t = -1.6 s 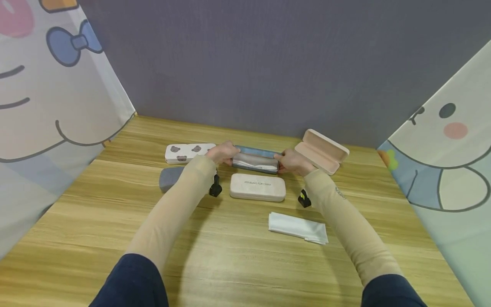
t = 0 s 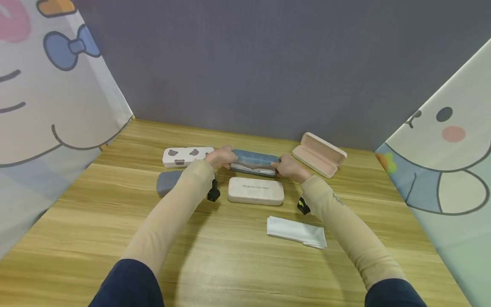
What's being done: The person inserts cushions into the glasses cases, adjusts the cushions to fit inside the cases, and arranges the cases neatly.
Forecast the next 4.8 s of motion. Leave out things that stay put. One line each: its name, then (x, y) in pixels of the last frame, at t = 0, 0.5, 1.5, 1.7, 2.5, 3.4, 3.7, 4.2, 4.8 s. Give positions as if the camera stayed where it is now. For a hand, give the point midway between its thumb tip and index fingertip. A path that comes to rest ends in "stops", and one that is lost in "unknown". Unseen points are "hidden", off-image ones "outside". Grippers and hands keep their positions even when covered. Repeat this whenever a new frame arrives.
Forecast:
blue glasses case: (254, 163) (255, 164) (255, 164) (255, 164) (251, 153) (247, 151) stops
left hand: (231, 153) (232, 158) (231, 161) (231, 161) (229, 154) (255, 128) (272, 127) (292, 134) (305, 140)
right hand: (273, 166) (274, 169) (273, 169) (273, 167) (266, 152) (295, 141) (326, 142) (351, 154) (345, 157)

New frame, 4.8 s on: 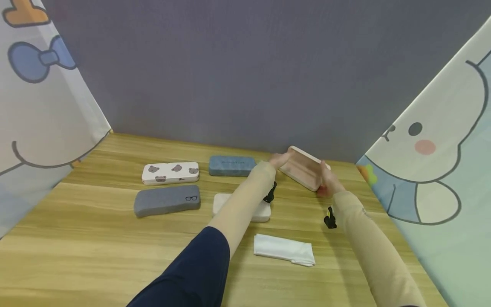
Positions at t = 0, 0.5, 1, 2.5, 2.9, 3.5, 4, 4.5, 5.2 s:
pale pink glasses case: (303, 168) (303, 169) (302, 172) (294, 180) stops
left hand: (290, 153) (295, 150) (292, 153) (283, 162) (279, 159) (275, 180) (265, 218) (254, 242) (255, 244)
right hand: (328, 169) (327, 172) (323, 175) (319, 180) (328, 178) (330, 179) (320, 207) (307, 235) (305, 249)

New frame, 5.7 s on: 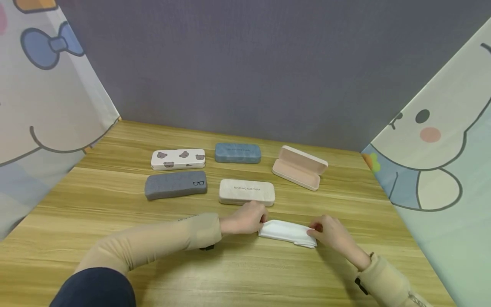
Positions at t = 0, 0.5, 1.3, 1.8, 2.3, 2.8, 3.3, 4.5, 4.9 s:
folded white cloth cushion: (288, 233) (286, 231) (293, 198) (295, 181) (298, 172) (299, 169) (298, 170) (296, 173) (296, 174)
left hand: (260, 228) (261, 224) (269, 186) (271, 170) (272, 160) (274, 157) (277, 157) stops
right hand: (311, 237) (311, 236) (322, 206) (322, 189) (324, 179) (325, 173) (321, 177) (322, 181) (320, 182)

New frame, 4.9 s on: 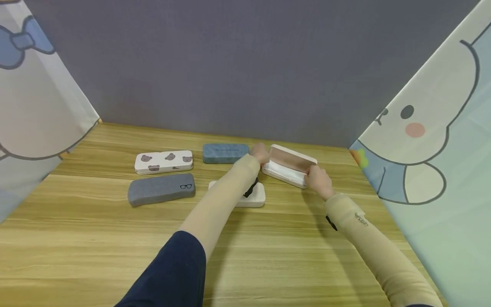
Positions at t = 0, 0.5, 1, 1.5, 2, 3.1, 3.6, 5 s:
left hand: (268, 159) (267, 158) (274, 149) (274, 149) (276, 150) (274, 152) (272, 152) (270, 155)
right hand: (310, 180) (314, 178) (314, 165) (313, 165) (312, 165) (310, 169) (309, 172) (308, 176)

